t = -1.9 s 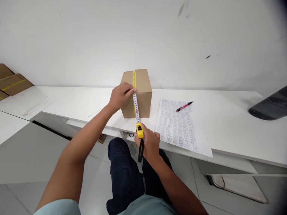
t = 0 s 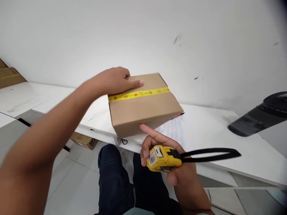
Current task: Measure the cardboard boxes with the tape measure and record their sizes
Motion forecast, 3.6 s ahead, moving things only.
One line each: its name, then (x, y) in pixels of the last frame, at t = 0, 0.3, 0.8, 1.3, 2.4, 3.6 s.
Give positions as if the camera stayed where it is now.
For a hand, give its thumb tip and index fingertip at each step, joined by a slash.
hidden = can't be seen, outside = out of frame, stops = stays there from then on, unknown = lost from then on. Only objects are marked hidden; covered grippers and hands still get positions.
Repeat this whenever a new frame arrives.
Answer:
cardboard box with yellow tape: (143, 105) (142, 117) (140, 119) stops
yellow tape measure: (163, 159) (154, 139) (161, 117) (155, 88) (173, 81) (187, 179)
left hand: (136, 84)/(125, 84) (143, 88)/(132, 89) (140, 138)/(149, 133) (134, 103)/(132, 95) (107, 107)/(116, 92) (181, 204)/(188, 190)
right hand: (166, 186)/(144, 125) (146, 157)/(148, 124) (152, 131)/(147, 112) (154, 95)/(146, 85) (166, 85)/(163, 74) (196, 187)/(192, 165)

